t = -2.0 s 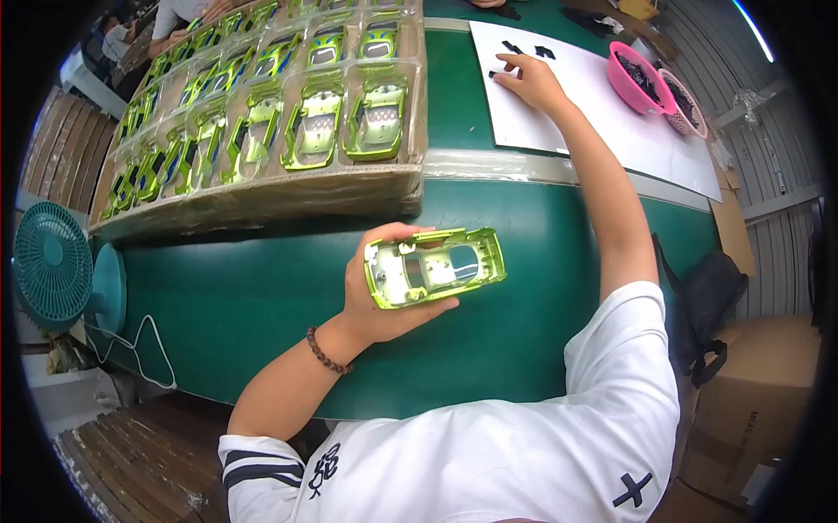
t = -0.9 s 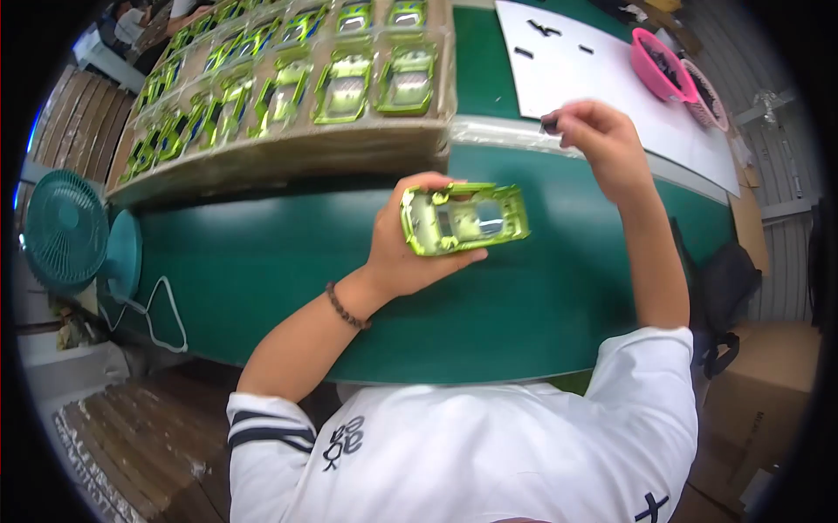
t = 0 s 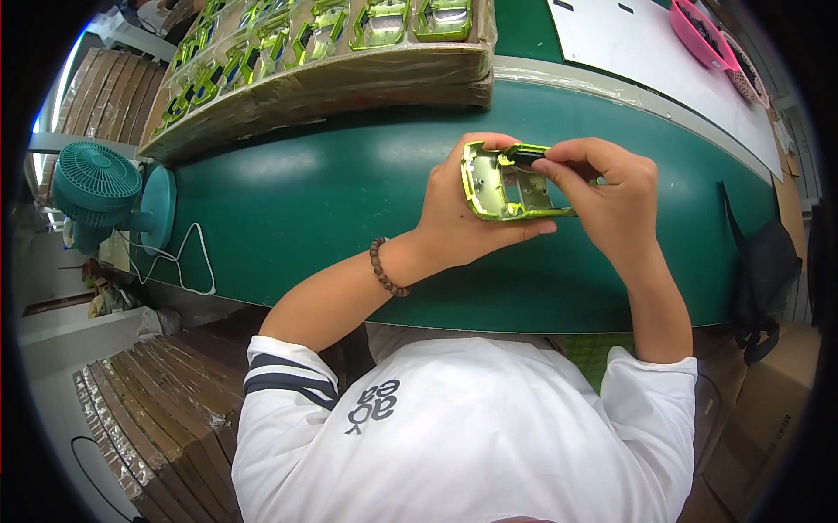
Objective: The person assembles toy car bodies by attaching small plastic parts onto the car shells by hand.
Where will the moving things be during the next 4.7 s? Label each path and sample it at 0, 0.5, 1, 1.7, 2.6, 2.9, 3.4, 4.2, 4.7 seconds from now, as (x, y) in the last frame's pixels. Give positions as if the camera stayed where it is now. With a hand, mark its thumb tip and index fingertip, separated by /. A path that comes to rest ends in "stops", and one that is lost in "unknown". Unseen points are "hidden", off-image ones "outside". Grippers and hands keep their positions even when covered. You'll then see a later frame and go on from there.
green toy car shell: (521, 183) (519, 229) (520, 235) (530, 211) (551, 210) (551, 211) (551, 210) (549, 208) (548, 201)
small black plastic part: (524, 156) (520, 201) hidden hidden hidden hidden hidden hidden hidden
small black plastic part: outside outside outside outside outside outside (620, 5) stops
left hand: (548, 231)/(514, 146) (507, 215)/(516, 191) (500, 208)/(495, 200) (510, 181)/(526, 171) (523, 183)/(534, 169) (524, 186)/(534, 171) (524, 184)/(536, 170) (520, 183)/(532, 169) (520, 176)/(530, 163)
right hand: (548, 162)/(556, 156) (540, 207)/(551, 202) (532, 213)/(546, 209) (555, 195)/(557, 184) (624, 16)/(630, 15) outside (639, 17)/(626, 12) outside (574, 23)/(558, 17)

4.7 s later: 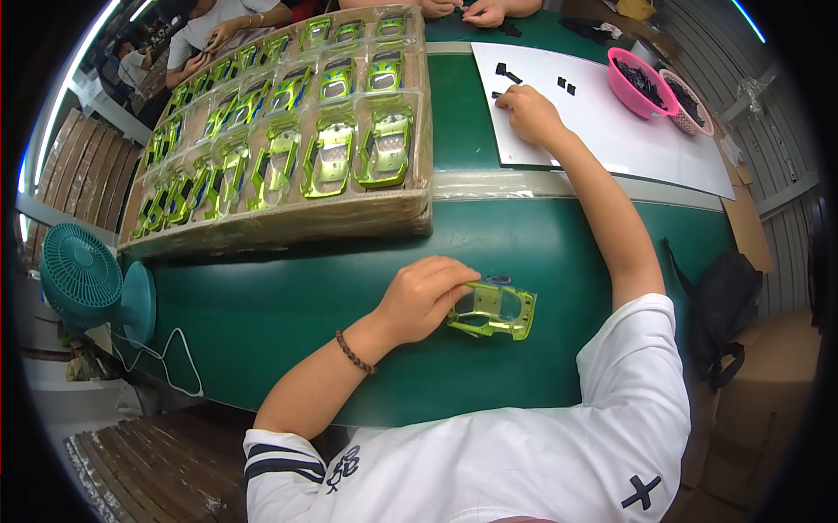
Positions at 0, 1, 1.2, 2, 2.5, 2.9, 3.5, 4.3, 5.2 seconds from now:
green toy car shell: (491, 309) (478, 337) (474, 337) (478, 294) (464, 307) (464, 331) (460, 318) (468, 335) (465, 324)
left hand: (465, 289)/(473, 277) (458, 318)/(459, 319) (450, 316)/(450, 319) (443, 305)/(406, 257) (456, 355)/(463, 327) (484, 379)/(479, 356) (481, 367)/(481, 350) (472, 377)/(474, 365) (465, 365)/(470, 315)
right hand: (515, 109)/(500, 104) (498, 317)/(498, 320) (491, 313)/(491, 316) (513, 330)/(533, 260) (506, 327)/(554, 298) (486, 351)/(510, 344) (486, 349)/(494, 346) (499, 367)/(528, 378) (503, 334)/(536, 300)

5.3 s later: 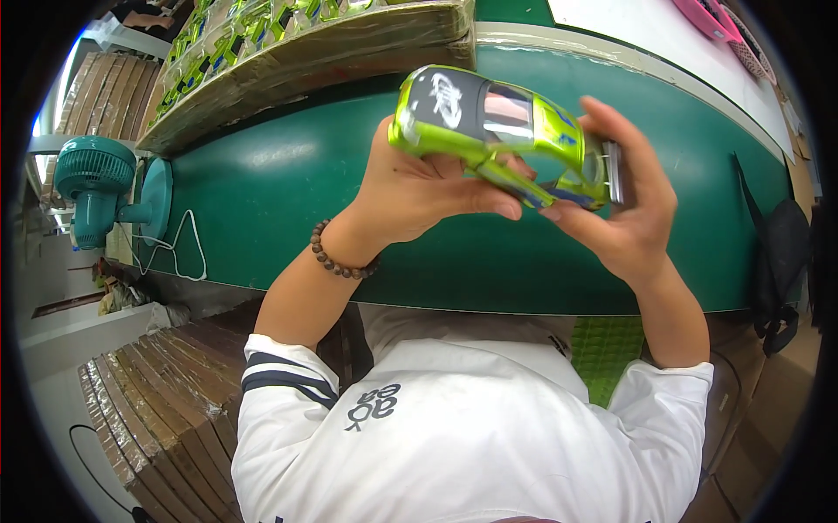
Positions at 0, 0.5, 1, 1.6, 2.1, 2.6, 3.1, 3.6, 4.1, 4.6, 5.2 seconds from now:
green toy car shell: (504, 139) (540, 100) (542, 119) (526, 115) (519, 124) (519, 132) (533, 114) (543, 122) (553, 108) (544, 114) (551, 123)
left hand: (506, 206)/(514, 114) (496, 140)/(501, 95) (522, 182)/(513, 114) (483, 187)/(412, 2) (483, 197)/(496, 48) (484, 194)/(499, 46) (503, 163)/(472, 93) (510, 164)/(539, 165) (547, 168)/(524, 140) (530, 159)/(510, 132) (517, 180)/(519, 172)
right hand: (555, 188)/(582, 113) (575, 151)/(551, 126) (577, 164)/(617, 114) (571, 162)/(577, 107) (609, 113)/(528, 139) (610, 113)/(528, 146) (606, 103)/(537, 129) (599, 105)/(557, 142) (609, 104)/(569, 136) (605, 106)/(561, 146) (605, 106)/(576, 153)

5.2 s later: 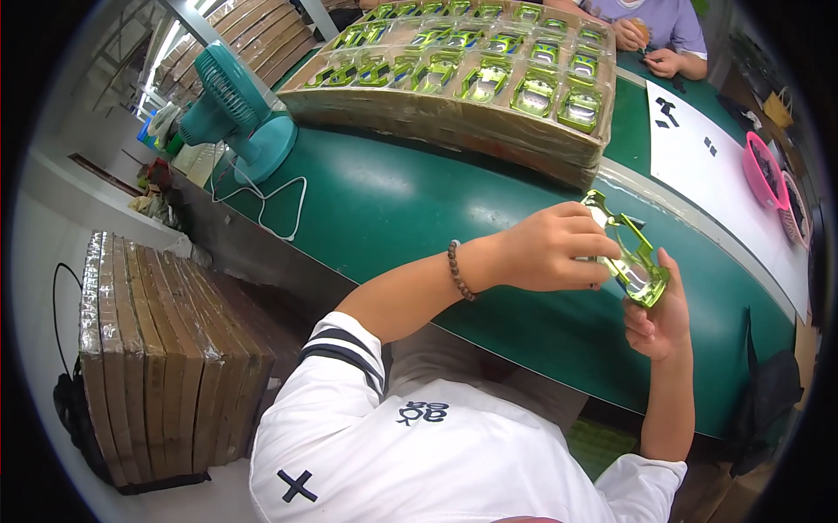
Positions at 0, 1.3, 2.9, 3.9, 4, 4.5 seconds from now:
green toy car shell: (626, 248) (634, 275) (313, 35) (315, 46) (306, 42) hidden
left hand: (593, 279)/(598, 274) (592, 322)/(600, 318) (326, 45)/(302, 33) (313, 30)/(303, 47) (326, 48)/(297, 57) (313, 77)/(301, 81)
right hand: (663, 247)/(634, 274) (570, 329)/(599, 319) (605, 276)/(617, 240) (607, 276)/(608, 252) (603, 278)/(605, 254) (600, 278)/(603, 256)

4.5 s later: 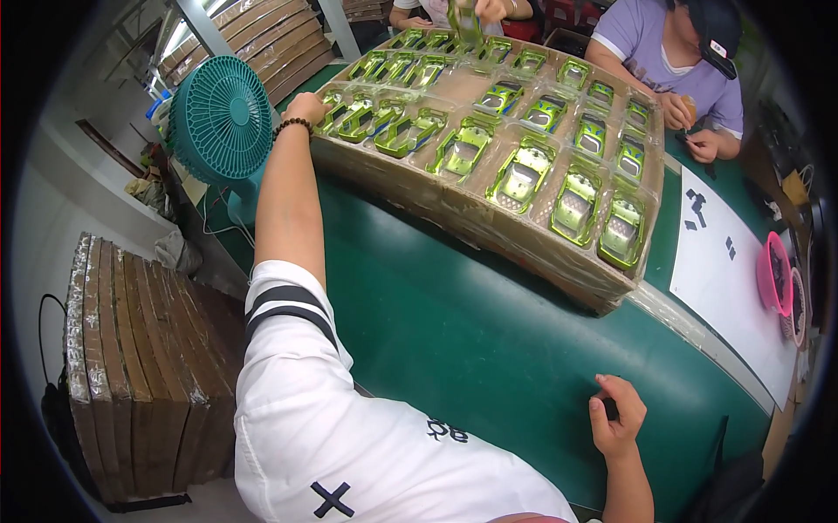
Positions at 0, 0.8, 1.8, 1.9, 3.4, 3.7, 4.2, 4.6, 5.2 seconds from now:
green toy car shell: (630, 160) (639, 150) (582, 349) (581, 350) (569, 424) (571, 429) (570, 424) (573, 424) (598, 397)
small black plastic part: hidden hidden (662, 366) (662, 367) (562, 436) (560, 437) (558, 437) (555, 438) hidden
left hand: (329, 102)/(316, 104) (642, 166)/(617, 142) (563, 303)/(607, 319) (558, 317)/(604, 323) (565, 437)/(594, 416) (564, 445)/(592, 431) (565, 444)/(591, 419) (563, 447)/(589, 419) (572, 410)/(574, 406)
right hand: (594, 398)/(603, 380) (586, 398)/(591, 390) (654, 362)/(659, 349) (653, 364)/(657, 350) (581, 440)/(584, 436) (575, 446)/(580, 440) (565, 453)/(574, 441) (566, 448)/(567, 446) (593, 416)/(596, 413)

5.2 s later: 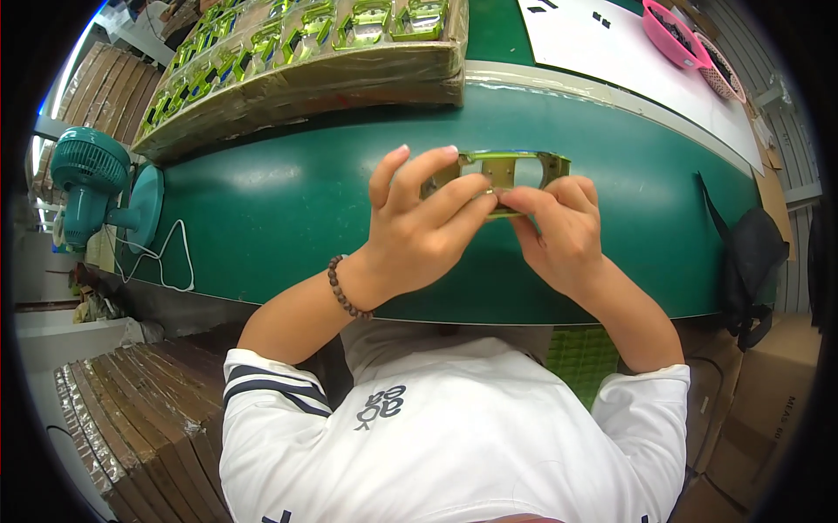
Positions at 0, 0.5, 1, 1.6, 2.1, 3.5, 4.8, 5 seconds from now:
green toy car shell: (500, 180) (487, 173) (493, 178) (502, 172) (494, 162) (490, 200) (480, 156) (478, 157)
small black plastic part: (536, 9) (536, 9) (536, 9) (536, 9) (536, 9) (536, 9) (543, 14) (501, 90)
left hand: (478, 208)/(478, 204) (469, 201)/(471, 191) (472, 219)/(485, 209) (469, 193)/(453, 178) (463, 181)/(475, 176) (468, 236)/(475, 217) (443, 148)/(462, 135) (436, 148)/(454, 139)
right hand: (516, 210)/(507, 197) (506, 200)/(507, 196) (509, 220)/(506, 217) (519, 195)/(514, 188) (508, 199)/(501, 179) (492, 237)/(498, 227) (549, 17)/(546, 13) (516, 103)/(495, 85)

